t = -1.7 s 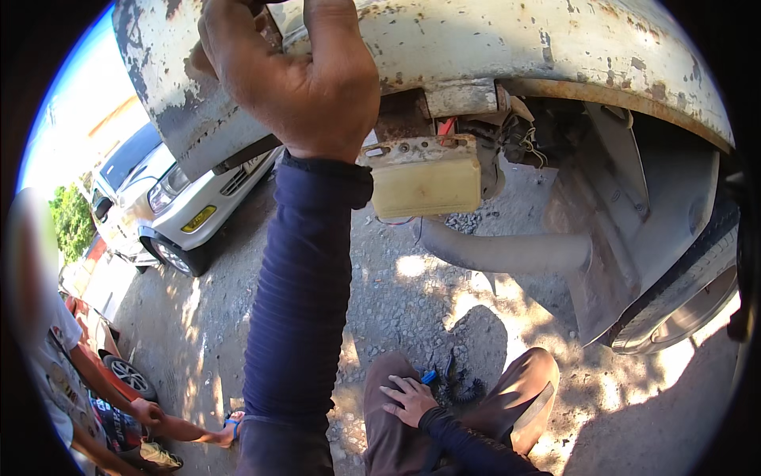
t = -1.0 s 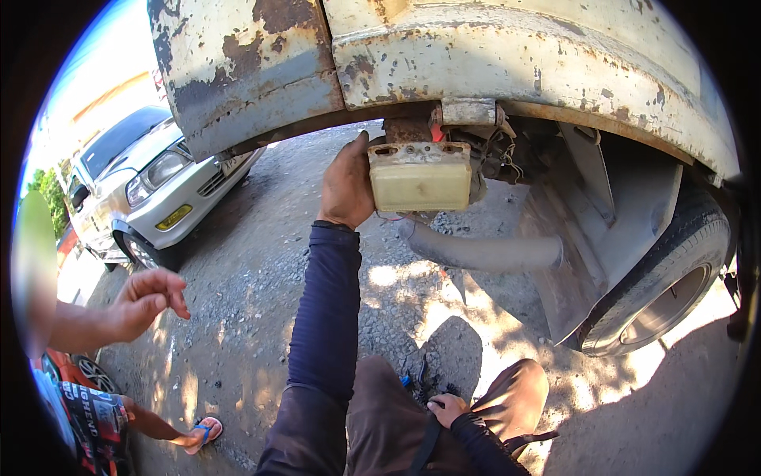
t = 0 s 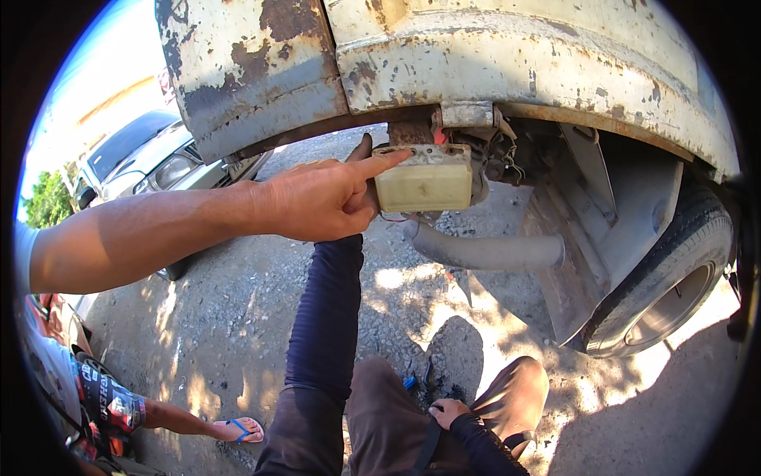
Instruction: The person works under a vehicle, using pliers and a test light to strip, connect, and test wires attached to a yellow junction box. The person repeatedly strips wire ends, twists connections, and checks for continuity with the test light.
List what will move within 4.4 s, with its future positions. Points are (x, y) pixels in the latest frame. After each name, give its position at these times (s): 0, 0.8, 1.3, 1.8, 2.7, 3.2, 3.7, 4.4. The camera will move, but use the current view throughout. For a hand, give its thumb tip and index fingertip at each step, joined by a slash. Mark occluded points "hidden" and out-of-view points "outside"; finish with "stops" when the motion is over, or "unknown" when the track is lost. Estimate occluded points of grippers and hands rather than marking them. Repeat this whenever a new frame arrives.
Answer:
yellow-handled pliers: hidden hidden hidden hidden (399, 410) (402, 410) (451, 391) (465, 371)
red and blue lead wires: (394, 219) (394, 219) (394, 219) (394, 219) (394, 219) (394, 219) (394, 219) (420, 216)
short black lead wire: (416, 226) (418, 226) (418, 227) (429, 234) stops
left hand: (356, 211)/(395, 154) (399, 157)/(403, 143) (403, 151)/(415, 144) (400, 157)/(408, 150) (375, 342)/(378, 340) (370, 354)/(372, 352) (372, 242)/(380, 233) (443, 240)/(444, 227)
right hand: (430, 408)/(434, 406) (418, 400)/(421, 393) (414, 238)/(407, 241) (436, 245)/(428, 257) (413, 407)/(417, 408) (406, 409)/(415, 410) (447, 394)/(459, 392) (452, 386)/(456, 387)

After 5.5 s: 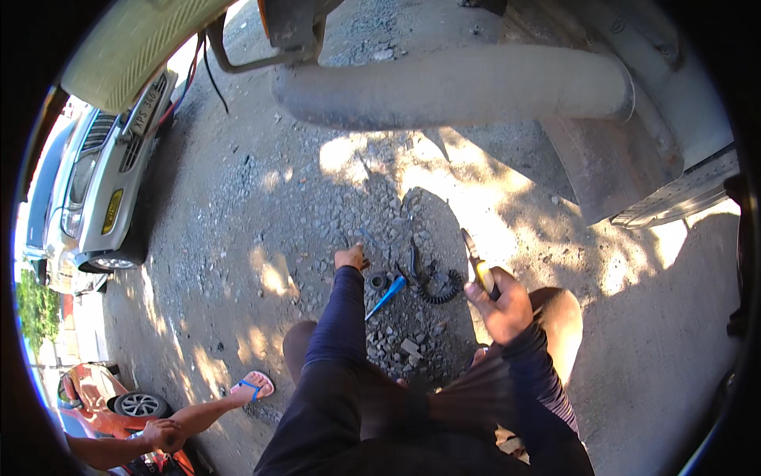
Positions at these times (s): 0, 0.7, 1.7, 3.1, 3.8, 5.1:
yellow-handled pliers: (479, 268) (460, 256) (457, 297) (467, 308) (445, 295) hidden
length of blue wire: (363, 251) (376, 204) (425, 264) (444, 273) (442, 237) (310, 221)
left hand: (359, 242)/(359, 250) (379, 236)/(375, 214) (419, 277)/(426, 264) (453, 278)/(426, 271) (432, 267)/(407, 272) (264, 229)/(268, 228)
right hand: (470, 287)/(481, 291) (459, 281)/(473, 266) (452, 313)/(470, 301) (457, 316)/(462, 322) (435, 301)/(454, 293) (334, 273)/(340, 255)

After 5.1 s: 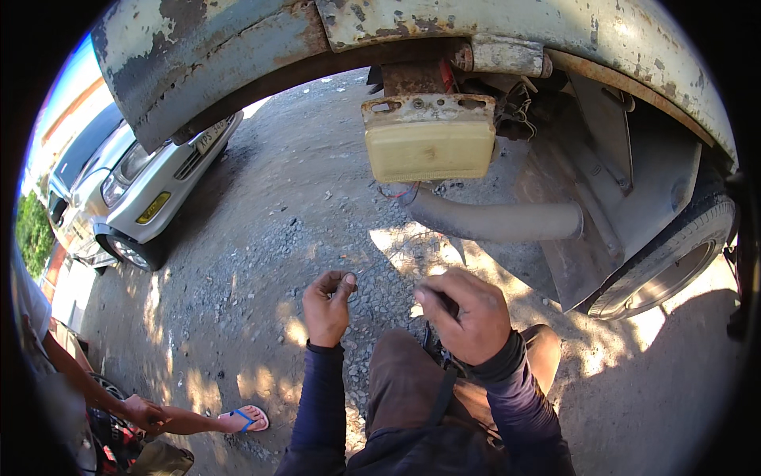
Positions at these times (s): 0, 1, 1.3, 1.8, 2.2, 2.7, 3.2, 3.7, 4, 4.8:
length of blue wire: (419, 271) (512, 246) (511, 239) (515, 227) (529, 199) (525, 228) (540, 259) (524, 250) (531, 261) (527, 257)
red and blue lead wires: (398, 194) (439, 199) (445, 204) (446, 201) (440, 199) (440, 200) (436, 201) stops
left hand: (352, 276)/(350, 277) (427, 227)/(428, 228) (445, 220)/(449, 227) (447, 218)/(452, 221) (443, 215)/(446, 222) (443, 220)/(447, 219) (437, 221)/(436, 220) stops
right hand: (426, 300)/(429, 293) (458, 220)/(455, 214) (465, 224)/(458, 213) (461, 231)/(464, 224) (470, 241)/(468, 208) (457, 219)/(458, 223) (462, 234)/(457, 216) (460, 231)/(458, 211) (451, 232)/(454, 217) (447, 230)/(446, 220)

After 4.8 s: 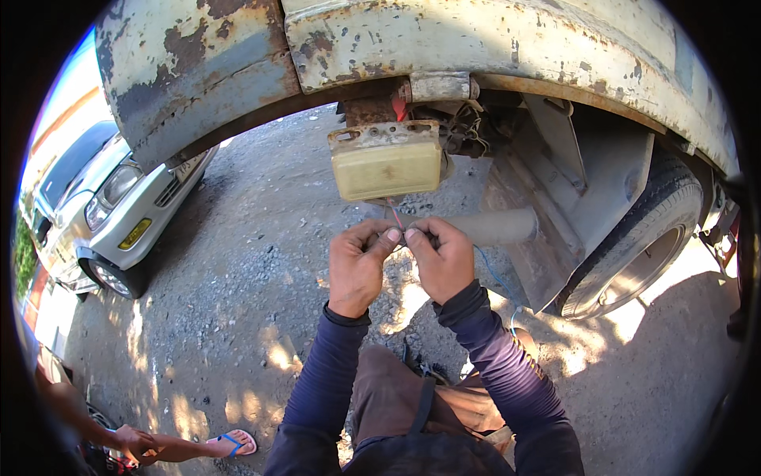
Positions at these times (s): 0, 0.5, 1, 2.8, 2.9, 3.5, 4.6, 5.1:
length of blue wire: (485, 259) (480, 253) (466, 287) (406, 355) (403, 356) (404, 290) (426, 366) (480, 275)
roll of black electrical tape: hidden hidden hidden (375, 368) (375, 368) (367, 364) (411, 268) (401, 258)
red and blue lead wires: (396, 215) (388, 217) (379, 213) (349, 201) (347, 201) (373, 211) (390, 215) (388, 214)
left hand: (396, 234)/(398, 232) (385, 233)/(391, 235) (378, 235)/(375, 226) (338, 221)/(334, 221) (336, 222)/(333, 225) (371, 226)/(365, 207) (397, 229)/(409, 239) (388, 226)/(403, 234)
right hand: (410, 242)/(409, 234) (413, 250)/(409, 230) (393, 236)/(393, 242) (405, 353)/(402, 357) (399, 362)/(397, 363) (367, 367)/(371, 363) (414, 298)/(416, 279) (411, 291)/(415, 265)

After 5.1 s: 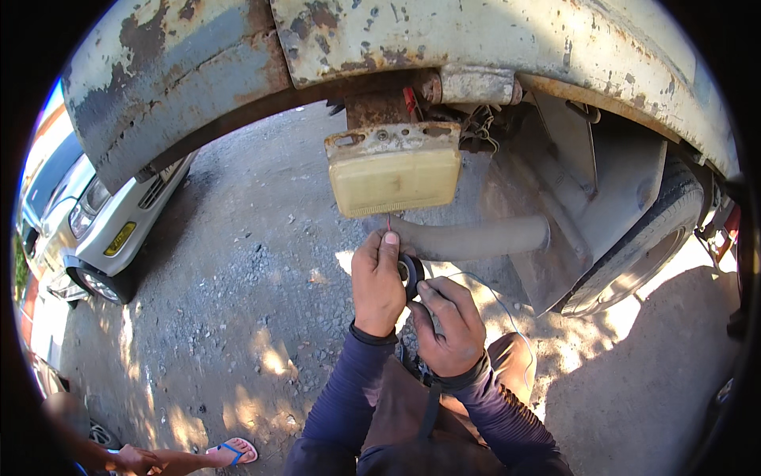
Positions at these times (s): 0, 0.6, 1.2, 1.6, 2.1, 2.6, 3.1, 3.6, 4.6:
length of blue wire: (490, 289) hidden hidden hidden (482, 397) (465, 369) (448, 338) (428, 305) (417, 307)
roll of black electrical tape: (408, 276) (409, 279) (412, 289) (411, 292) (411, 285) (415, 289) (413, 293) (405, 289) (406, 257)
left hand: (390, 236)/(406, 244) (391, 239)/(405, 250) (389, 240)/(404, 252) (386, 241)/(402, 251) (390, 241)/(403, 251) (389, 239)/(402, 248) (389, 240)/(403, 250) (391, 241)/(405, 249) (383, 254)/(382, 246)
right hand: (417, 308)/(423, 283) (421, 307)/(427, 294) (423, 312)/(435, 298) (431, 310)/(438, 294) (421, 320)/(434, 309) (424, 306)/(435, 298) (433, 314)/(435, 292) (442, 312)/(436, 288) (408, 263)/(411, 238)

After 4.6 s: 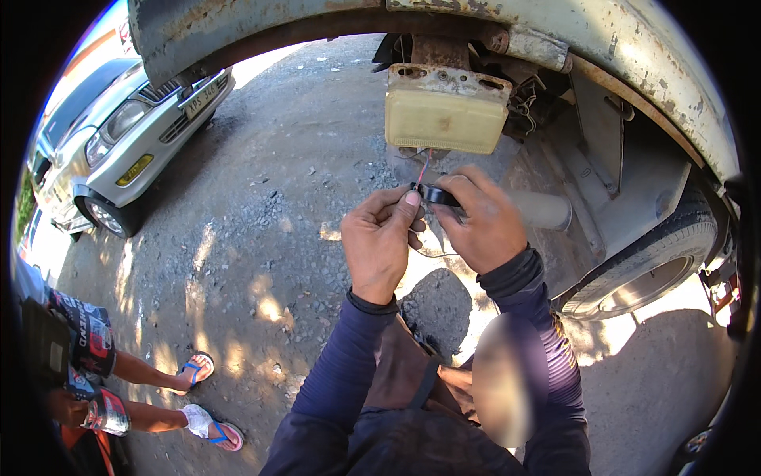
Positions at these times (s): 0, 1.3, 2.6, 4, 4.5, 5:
length of blue wire: (438, 256) (451, 271) (414, 370) hidden hidden hidden
roll of black electrical tape: (441, 196) (432, 194) (441, 209) (446, 197) (485, 198) (469, 198)
red and blue lead wires: (423, 168) (432, 167) (433, 172) (444, 163) (450, 169) (452, 167)
left hand: (415, 195)/(413, 190) (418, 192)/(434, 208) (419, 202)/(435, 222) (448, 213)/(447, 214) (444, 202)/(443, 201) (446, 190)/(448, 220)
right hand: (438, 209)/(445, 185) (452, 210)/(445, 174) (450, 223)/(448, 197) (478, 221)/(475, 189) (491, 209)/(494, 182) (473, 215)/(471, 181)

